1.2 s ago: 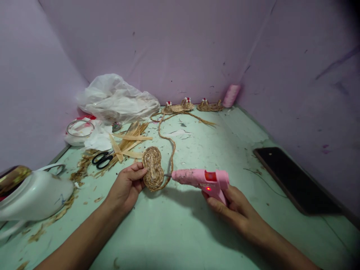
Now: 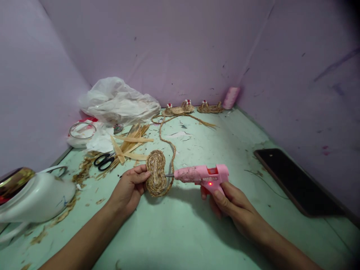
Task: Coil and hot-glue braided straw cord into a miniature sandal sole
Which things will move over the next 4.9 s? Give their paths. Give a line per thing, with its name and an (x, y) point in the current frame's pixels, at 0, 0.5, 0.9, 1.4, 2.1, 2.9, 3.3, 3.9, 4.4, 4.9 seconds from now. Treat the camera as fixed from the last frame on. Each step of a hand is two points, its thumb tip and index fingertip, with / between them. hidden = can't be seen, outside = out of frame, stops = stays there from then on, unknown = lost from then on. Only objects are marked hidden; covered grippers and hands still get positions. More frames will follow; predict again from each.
pink hot glue gun: (209, 177) (209, 174) (209, 174) (212, 172) (212, 170) (214, 153) (211, 149) stops
coiled straw sole with trailing braided cord: (156, 173) (157, 174) (157, 175) (158, 175) (158, 176) (157, 179) (155, 184) (156, 182) stops
left hand: (153, 174)/(153, 170) (154, 175)/(154, 171) (155, 176)/(155, 171) (156, 175)/(156, 170) (157, 176)/(157, 171) (155, 177)/(154, 175) (153, 182)/(154, 176) (151, 180)/(153, 171) (155, 189)/(156, 185) (156, 190)/(155, 188)
right hand: (213, 190)/(205, 199) (211, 188)/(205, 198) (210, 187)/(206, 197) (213, 185)/(211, 198) (212, 183)/(206, 191) (214, 156)/(213, 169) (194, 166)/(187, 165) (172, 200)/(172, 193) (167, 194)/(172, 195) (168, 181)/(170, 184)

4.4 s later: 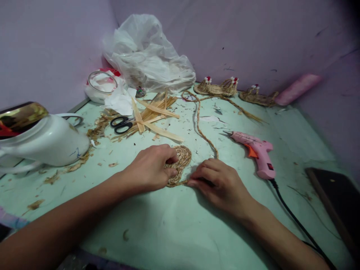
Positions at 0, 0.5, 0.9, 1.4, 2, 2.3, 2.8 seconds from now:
left hand: (174, 170)/(176, 167) (175, 171)/(174, 169) (186, 177)/(177, 169) (173, 181)/(173, 170) (172, 176)/(175, 168) (173, 182)/(182, 170) (170, 174)/(171, 180)
right hand: (189, 181)/(192, 183) (190, 166)/(192, 171) (192, 168)/(192, 170) (192, 175)/(191, 178) (191, 173)/(193, 173) (196, 181)/(196, 181) (187, 178)/(178, 179)

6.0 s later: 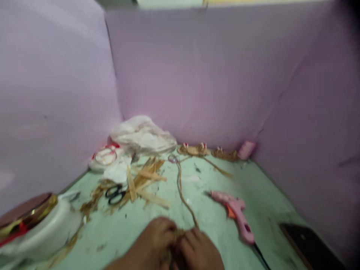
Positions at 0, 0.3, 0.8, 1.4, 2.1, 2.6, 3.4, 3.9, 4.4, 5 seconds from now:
pink hot glue gun: (234, 208) (234, 208) (234, 208) (234, 208) (234, 208) (235, 202) (230, 207) (217, 212) (221, 220) (217, 226)
coiled straw sole with trailing braided cord: (177, 240) (170, 244) (173, 239) (175, 246) (157, 206) (148, 198) (166, 216) (160, 203) stops
left hand: (168, 250)/(178, 246) (159, 240)/(171, 227) (166, 257)/(171, 255) (167, 254)/(170, 251) (153, 218)/(156, 193) (147, 208)/(145, 187) (163, 226)/(162, 202) (160, 216)/(158, 194) (162, 216)/(161, 195) (163, 217)/(162, 196)

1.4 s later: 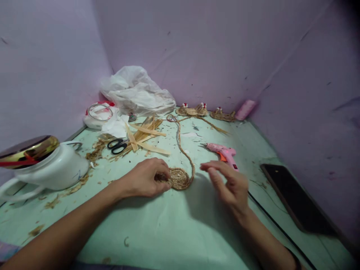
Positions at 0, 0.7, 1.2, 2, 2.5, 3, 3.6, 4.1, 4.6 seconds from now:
pink hot glue gun: (226, 153) (226, 153) (227, 150) (227, 142) (213, 152) (216, 156) (211, 161) stops
coiled straw sole with trailing braided cord: (174, 178) (157, 150) (149, 142) (167, 155) (160, 148) stops
left hand: (167, 183)/(170, 182) (155, 158)/(156, 140) (149, 149)/(145, 132) (164, 163)/(163, 142) (161, 157)/(158, 141) (162, 158)/(160, 144) (163, 159)/(162, 145) (163, 157)/(161, 144) (163, 156)/(160, 144)
right hand: (207, 170)/(200, 169) (237, 154)/(238, 164) (229, 163)/(229, 163) (209, 153)/(207, 147) (199, 171)/(195, 166) (208, 167)/(202, 171) (203, 174)/(201, 175) (202, 173)/(202, 172) (205, 170)/(198, 170)

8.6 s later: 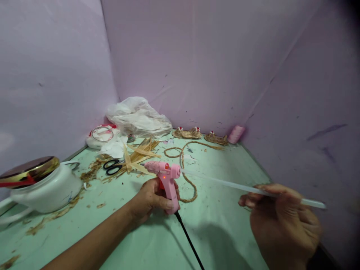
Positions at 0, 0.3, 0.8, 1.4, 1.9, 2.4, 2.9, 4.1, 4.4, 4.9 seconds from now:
pink hot glue gun: (166, 175) (167, 175) (174, 186) (181, 189) (178, 193) (178, 198) (176, 192) (183, 190) (197, 182) (206, 182)
long translucent glue stick: (253, 190) (250, 187) (246, 197) (245, 206) (253, 215) (240, 204) (232, 207) (232, 202) (247, 188) (255, 183)
left hand: (174, 208)/(176, 193) (177, 209)/(176, 200) (185, 219)/(182, 210) (185, 224)/(184, 212) (189, 212)/(185, 208) (189, 211)/(185, 206) (188, 208)/(181, 205) (193, 203)/(186, 211) (174, 196)/(172, 193) (157, 192)/(155, 189)
right hand: (286, 194)/(269, 192) (269, 187)/(260, 188) (221, 190)/(217, 188) (215, 193)/(209, 193) (207, 199)/(205, 197) (208, 193)/(200, 198) (206, 199)/(204, 195) (188, 208)/(182, 199) (203, 198)/(195, 193) (210, 190)/(203, 200)

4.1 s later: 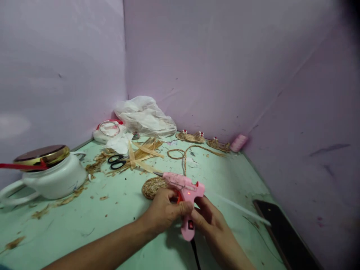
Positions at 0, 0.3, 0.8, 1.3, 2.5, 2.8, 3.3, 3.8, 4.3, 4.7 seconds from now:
pink hot glue gun: (187, 191) (202, 184) (209, 185) (211, 196) (211, 196) (213, 195) (215, 193) (217, 191) stops
coiled straw sole with trailing braided cord: (155, 188) (155, 188) (161, 185) (165, 174) (166, 174) (166, 174) (166, 176) (168, 176) stops
long translucent glue stick: (235, 206) (251, 195) (258, 191) (276, 213) (275, 219) (278, 218) (284, 217) (291, 215) stops
left hand: (197, 204)/(188, 212) (178, 196)/(175, 193) (159, 191)/(157, 187) (165, 182)/(165, 172) (165, 183)/(166, 173) (165, 184)/(166, 172) (165, 184)/(168, 172) (166, 185)/(169, 171) stops
right hand: (192, 208)/(185, 199) (207, 200)/(198, 195) (213, 194)/(205, 203) (215, 208)/(204, 202) (213, 209)/(206, 207) (215, 207)/(206, 204) (217, 205)/(207, 202) (219, 203)/(210, 206) stops

